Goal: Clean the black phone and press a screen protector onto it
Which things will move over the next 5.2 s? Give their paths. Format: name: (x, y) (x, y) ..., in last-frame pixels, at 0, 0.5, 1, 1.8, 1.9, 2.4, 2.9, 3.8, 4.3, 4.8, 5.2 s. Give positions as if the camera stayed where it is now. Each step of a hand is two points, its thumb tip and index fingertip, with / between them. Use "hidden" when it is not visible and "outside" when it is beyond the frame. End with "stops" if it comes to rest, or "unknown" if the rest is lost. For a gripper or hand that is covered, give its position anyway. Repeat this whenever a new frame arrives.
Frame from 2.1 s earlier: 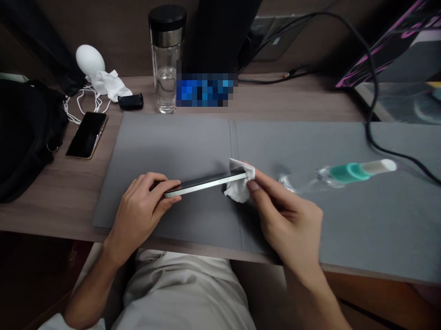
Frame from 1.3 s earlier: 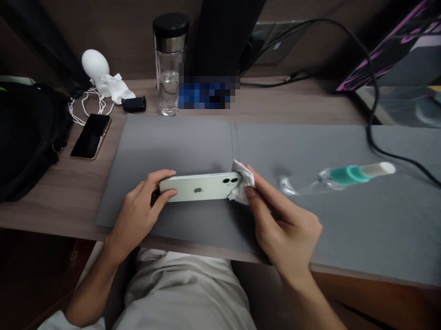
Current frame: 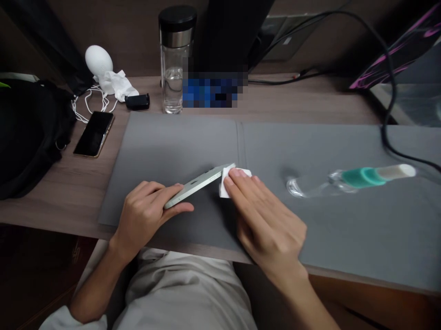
pale green phone with black screen: (198, 184) (193, 184) (202, 178) (196, 182) (196, 183) (196, 182) (194, 183) (197, 179) (188, 180) (193, 189) (190, 190)
white cleaning wipe: (231, 181) (204, 180) (188, 188) (223, 166) (220, 168) (224, 166) (214, 171) (171, 195) (248, 194) (225, 185) (213, 187)
left hand: (194, 207)/(181, 189) (185, 199)/(181, 188) (178, 194)/(174, 198) (186, 199)/(181, 188) (186, 198)/(181, 187) (185, 199)/(180, 188) (185, 198)/(182, 187) (170, 195)/(176, 200) (178, 192)/(170, 185) (189, 206)/(174, 165) (186, 208)/(183, 169)
right hand: (249, 205)/(235, 182) (218, 206)/(194, 178) (207, 212)/(178, 190) (240, 191)/(218, 162) (237, 193)/(215, 165) (242, 189)/(216, 163) (227, 195)/(204, 174) (183, 225)/(157, 206) (259, 200)/(277, 173) (239, 201)/(228, 180) (222, 205)/(207, 181)

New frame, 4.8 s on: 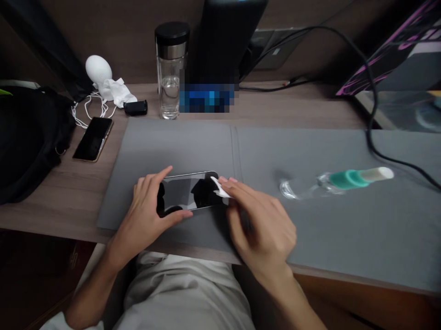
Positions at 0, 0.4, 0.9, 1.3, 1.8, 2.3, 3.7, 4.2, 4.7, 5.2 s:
white cleaning wipe: (220, 188) (209, 190) (207, 188) (205, 183) (202, 195) (195, 191) (167, 197) (160, 200) (162, 206) (165, 195)
left hand: (186, 208)/(172, 169) (183, 211)/(180, 172) (180, 213)/(177, 177) (180, 213)/(176, 176) (182, 214)/(178, 177) (181, 213)/(177, 177) (139, 182)/(160, 163) (129, 177)/(156, 162) (132, 176)/(157, 163) (142, 177)/(160, 164)
right hand: (234, 203)/(222, 183) (218, 208)/(203, 184) (203, 215)/(199, 184) (200, 208)/(197, 181) (199, 219)/(195, 193) (190, 220)/(189, 191) (142, 242)/(157, 199) (137, 246)/(149, 204) (148, 243)/(150, 211) (161, 218)/(159, 194)

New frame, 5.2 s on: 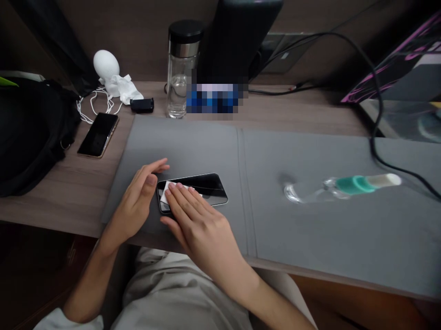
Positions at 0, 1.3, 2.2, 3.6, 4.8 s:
white cleaning wipe: (171, 192) (216, 196) (206, 198) (168, 187) (169, 193)
left hand: (151, 173)/(166, 162) (160, 177)/(170, 164) (162, 178)/(171, 165) (146, 172)/(169, 163) (150, 173)/(168, 163)
right hand: (166, 215)/(164, 192) (209, 219)/(213, 195) (199, 220)/(201, 197) (151, 216)/(156, 188) (164, 217)/(165, 193)

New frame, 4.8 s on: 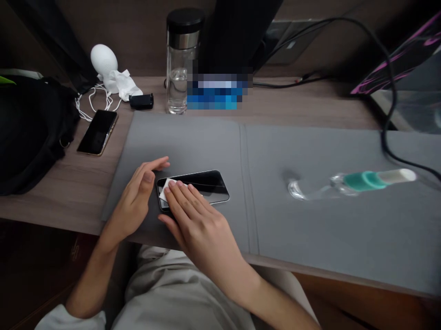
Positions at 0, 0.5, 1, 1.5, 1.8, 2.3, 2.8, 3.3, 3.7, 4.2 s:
pale green phone with black screen: (195, 189) (195, 189) (195, 189) (195, 189) (189, 190) (189, 191) (192, 190) (197, 193) (201, 194) (203, 193)
white cleaning wipe: (169, 191) (172, 183) (180, 188) (195, 195) (198, 182) (208, 176) (232, 201) (260, 187) (267, 188) (267, 188)
left hand: (149, 170)/(168, 160) (151, 171)/(169, 161) (151, 171)/(170, 163) (162, 176)/(175, 165) (190, 211)/(185, 171) (187, 211)/(187, 174) (189, 213)/(186, 172) (188, 215)/(191, 177) (180, 209)/(186, 191) (182, 206)/(187, 191)
right hand: (163, 215)/(165, 190) (168, 202)/(169, 182) (178, 206)/(178, 186) (197, 212)/(194, 190) (197, 204)/(194, 180) (206, 194)/(203, 172) (252, 223)/(222, 200) (245, 207)/(230, 179) (226, 208)/(219, 186) (231, 207)/(225, 191)

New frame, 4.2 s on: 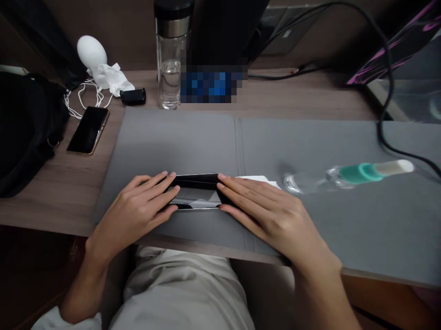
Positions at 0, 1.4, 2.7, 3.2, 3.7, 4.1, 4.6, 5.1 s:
right hand: (226, 204)/(218, 188) (224, 205)/(217, 185) (224, 205)/(216, 189) (226, 205)/(217, 188) (225, 206)/(219, 185) (215, 206)/(233, 159) (215, 206)/(221, 168) (212, 206)/(219, 168)

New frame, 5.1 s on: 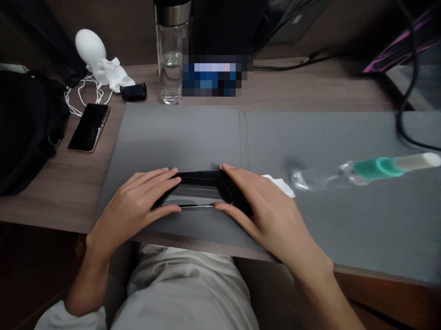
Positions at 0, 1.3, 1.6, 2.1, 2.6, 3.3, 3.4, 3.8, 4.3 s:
right hand: (215, 204)/(222, 164) (219, 205)/(222, 167) (220, 206)/(222, 168) (220, 206)/(223, 169) (220, 206)/(223, 175) (222, 203)/(231, 184) (222, 203)/(230, 184) (223, 203)/(225, 183) (230, 202)/(231, 194)

